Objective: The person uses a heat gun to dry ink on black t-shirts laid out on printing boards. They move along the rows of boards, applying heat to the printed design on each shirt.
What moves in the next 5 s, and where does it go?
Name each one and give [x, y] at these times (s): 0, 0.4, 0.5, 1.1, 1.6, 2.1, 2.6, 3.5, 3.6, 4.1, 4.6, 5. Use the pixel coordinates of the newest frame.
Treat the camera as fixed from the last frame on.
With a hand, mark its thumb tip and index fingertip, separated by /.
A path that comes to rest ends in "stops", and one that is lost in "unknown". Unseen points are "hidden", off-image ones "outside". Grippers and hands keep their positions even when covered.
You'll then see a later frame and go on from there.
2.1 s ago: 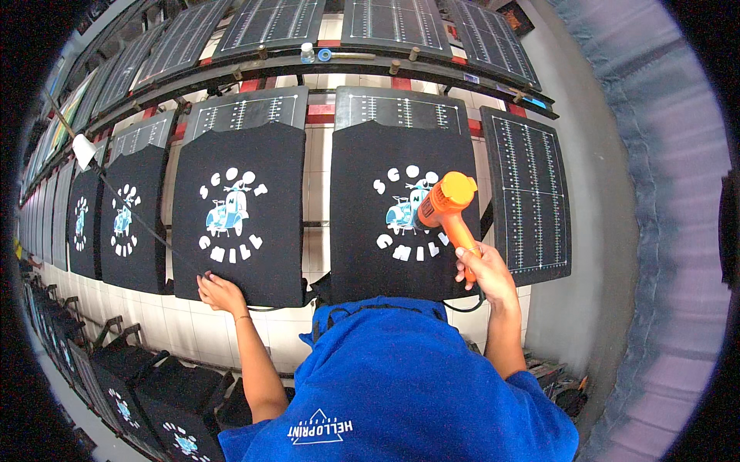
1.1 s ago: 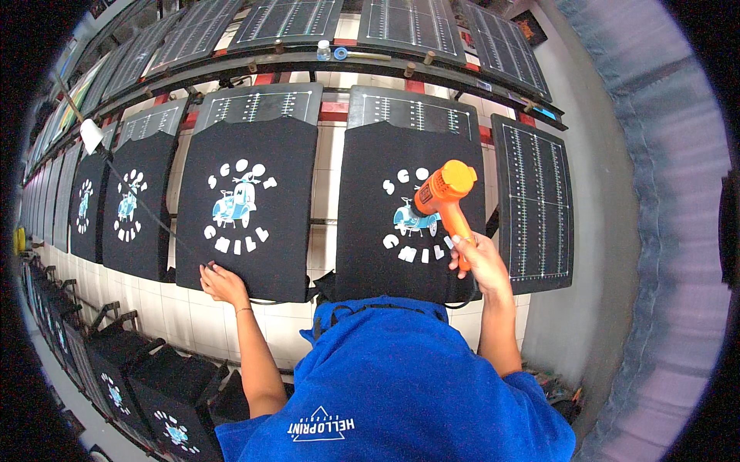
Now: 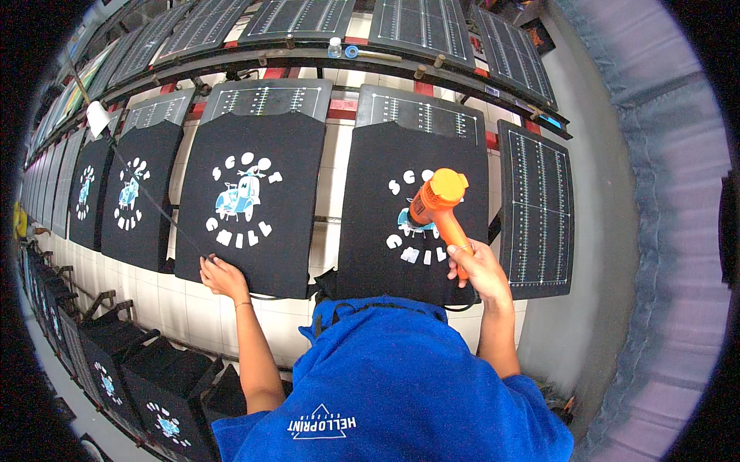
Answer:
orange heat gun: [441, 203] [446, 211] [444, 212] [437, 210] [430, 207] [447, 199] [396, 226] [222, 151] [225, 151] [235, 150] [231, 151] [231, 159]
black power cord with white socket: [203, 254] [203, 254] [203, 255] [203, 253] [200, 252] [196, 270] [146, 278] [121, 259] stops
right hand: [449, 247]/[447, 249] [450, 256]/[448, 256] [452, 256]/[449, 257] [443, 257]/[440, 258] [438, 255]/[437, 254] [454, 244]/[449, 243] [391, 275]/[388, 271] [216, 192]/[225, 201] [216, 193]/[225, 202] [227, 193]/[235, 202] [222, 194]/[233, 200] [221, 204]/[232, 210]

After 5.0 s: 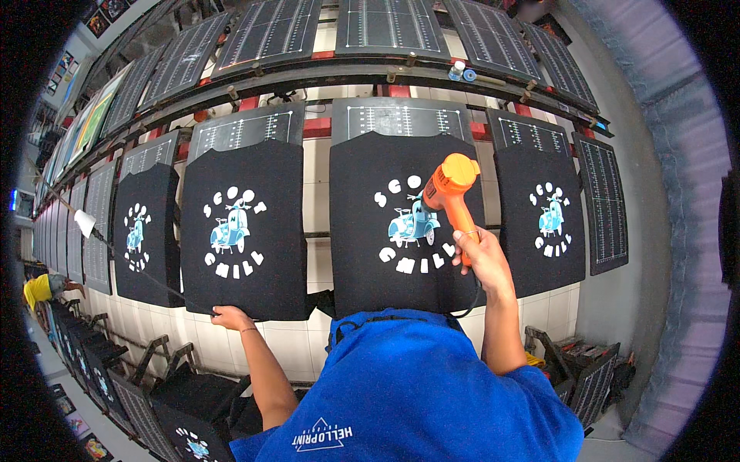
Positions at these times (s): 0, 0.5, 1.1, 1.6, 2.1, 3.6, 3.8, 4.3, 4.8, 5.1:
orange heat gun: [451, 187] [448, 203] [440, 215] [448, 217] [430, 210] [404, 216] [404, 219] [426, 220] [438, 210] [454, 209]
black power cord with white socket: [212, 313] [211, 312] [212, 311] [211, 312] [188, 312] [184, 303] [185, 305] [189, 315] [190, 342] [176, 343]
left hand: [215, 309]/[216, 313] [214, 308]/[217, 312] [214, 308]/[215, 313] [212, 307]/[215, 313] [192, 311]/[186, 315] [185, 299]/[190, 301] [184, 299]/[190, 301] [190, 311]/[190, 310] [192, 338]/[195, 340] [177, 338]/[181, 341]
right hand: [456, 233]/[455, 237] [456, 251]/[456, 253] [453, 262]/[451, 263] [458, 265]/[457, 264] [437, 256]/[435, 260] [409, 265]/[411, 269] [410, 269]/[412, 272] [428, 269]/[430, 271] [440, 258]/[440, 261] [450, 252]/[448, 258]

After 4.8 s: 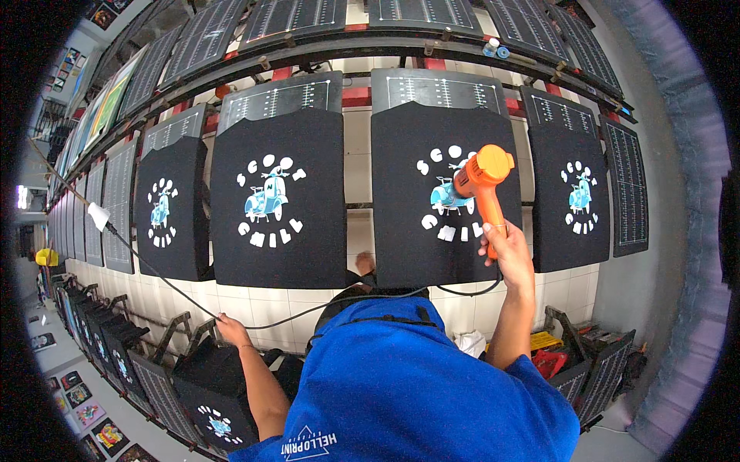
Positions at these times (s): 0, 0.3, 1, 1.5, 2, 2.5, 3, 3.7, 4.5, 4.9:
orange heat gun: [483, 178] [498, 178] [248, 154] [239, 154] [251, 156] [245, 166] [249, 177] [244, 192] [236, 187] [249, 174]
black power cord with white socket: [217, 318] [202, 320] [167, 286] [167, 283] [168, 284] [165, 282] [168, 281] [102, 265] stops
left hand: [219, 313]/[222, 315] [203, 314]/[207, 317] [170, 283]/[176, 285] [173, 280]/[179, 279] [173, 280]/[178, 278] [175, 281]/[173, 280] [185, 286]/[177, 277] [159, 355]/[155, 348] [123, 329]/[118, 320] [120, 245]/[119, 237]
right hand: [486, 224]/[484, 228] [495, 219]/[491, 225] [249, 197]/[260, 205] [241, 194]/[251, 202] [251, 196]/[261, 202] [247, 206]/[258, 213] [250, 221]/[262, 225] [249, 235]/[262, 239] [237, 232]/[248, 235] [247, 218]/[258, 224]

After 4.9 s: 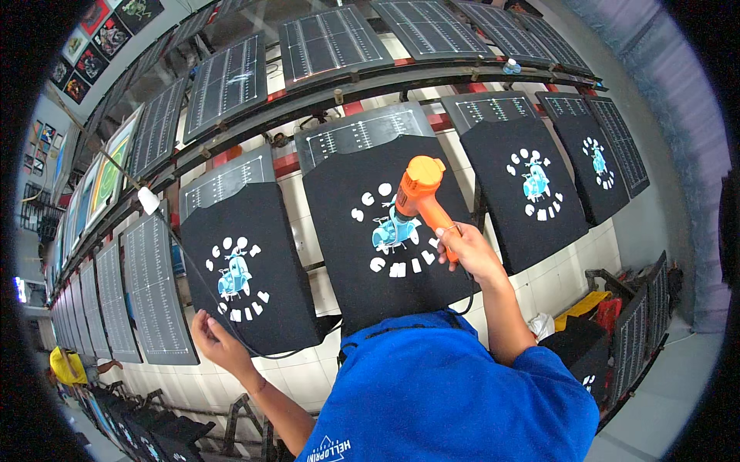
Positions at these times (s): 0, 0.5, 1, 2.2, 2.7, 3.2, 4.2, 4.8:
orange heat gun: [420, 191] [408, 204] [396, 204] [378, 214] [374, 222] [378, 227] [398, 214] [414, 195]
black power cord with white socket: [225, 321] [228, 306] [232, 311] [208, 355] [208, 352] [209, 350] [219, 378] [207, 392]
left hand: [210, 322]/[203, 313] [234, 313]/[218, 310] [229, 316]/[225, 316] [211, 351]/[214, 346] [210, 351]/[211, 348] [210, 351]/[211, 349] [220, 378]/[221, 375] [210, 388]/[211, 385]
right hand: [435, 232]/[435, 239] [422, 245]/[423, 251] [410, 244]/[411, 250] [392, 255]/[398, 261] [391, 264]/[396, 267] [394, 270]/[398, 274] [415, 256]/[415, 259] [423, 239]/[425, 243]

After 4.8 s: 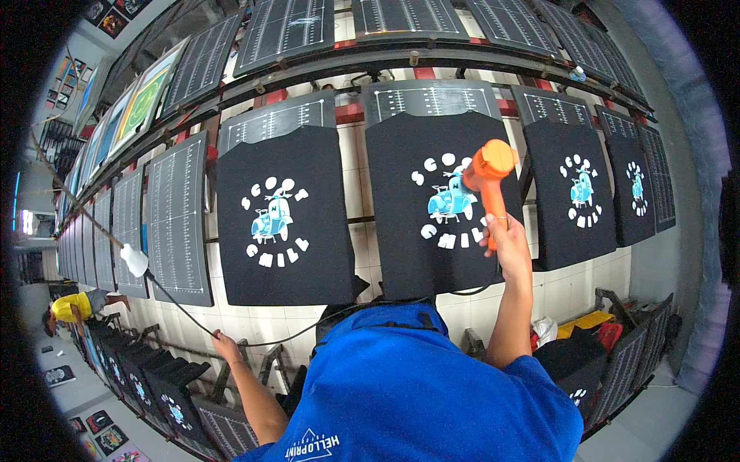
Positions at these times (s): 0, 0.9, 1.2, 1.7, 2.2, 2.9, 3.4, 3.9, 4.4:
orange heat gun: [488, 172] [242, 177] [241, 180] [245, 180] [249, 181] [248, 191] [252, 200] [226, 214] [246, 220]
black power cord with white socket: [214, 335] [152, 299] [151, 294] [156, 295] [158, 291] [142, 292] stops
left hand: [218, 331]/[219, 329] [150, 294]/[160, 297] [151, 288]/[155, 290] [152, 292]/[157, 296] [156, 287]/[159, 291] [99, 261]/[107, 254] [81, 315]/[96, 311] [150, 307]/[162, 298] [222, 293]/[225, 293]
right hand: [489, 216]/[487, 220] [247, 215]/[257, 219] [243, 218]/[255, 219] [245, 220]/[257, 219] [252, 220]/[262, 224] [251, 229]/[260, 232] [256, 245]/[266, 243] [232, 251]/[242, 250] [250, 264]/[261, 258]

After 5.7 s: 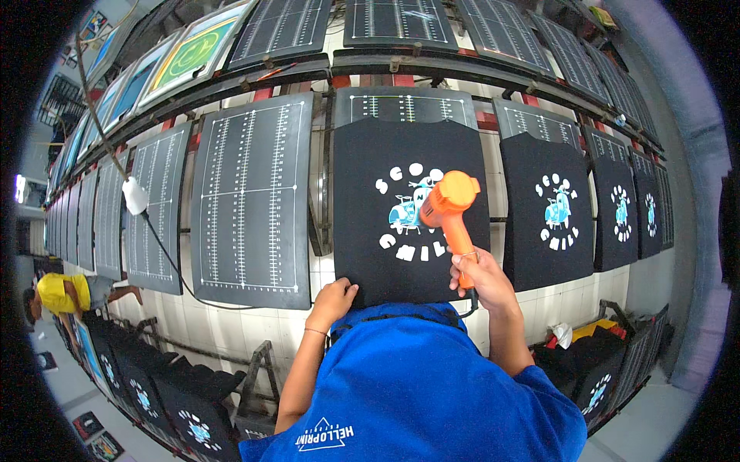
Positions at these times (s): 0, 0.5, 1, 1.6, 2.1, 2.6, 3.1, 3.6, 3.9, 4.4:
orange heat gun: [450, 204] [428, 184] [409, 190] [406, 202] [414, 207] [429, 213] [417, 206] [307, 234] [211, 289] [159, 276]
black power cord with white socket: [191, 292] [191, 292] [172, 253] [184, 249] [188, 251] [200, 272] [232, 267] [201, 322] [166, 351] [138, 357]
left hand: [356, 288]/[349, 291] [260, 263]/[261, 259] [173, 253]/[169, 250] [184, 248]/[183, 244] [196, 246]/[198, 244] [230, 252]/[213, 241] [247, 251]/[243, 250] [209, 316]/[208, 316] [174, 344]/[174, 343] [150, 352]/[148, 351]
right hand: [455, 255]/[452, 255] [424, 233]/[422, 237] [406, 239]/[408, 241] [403, 254]/[407, 258] [423, 253]/[422, 249] [440, 253]/[439, 253] [426, 251]/[422, 239] [326, 299]/[323, 281] [229, 325]/[229, 307] [169, 305]/[169, 295]

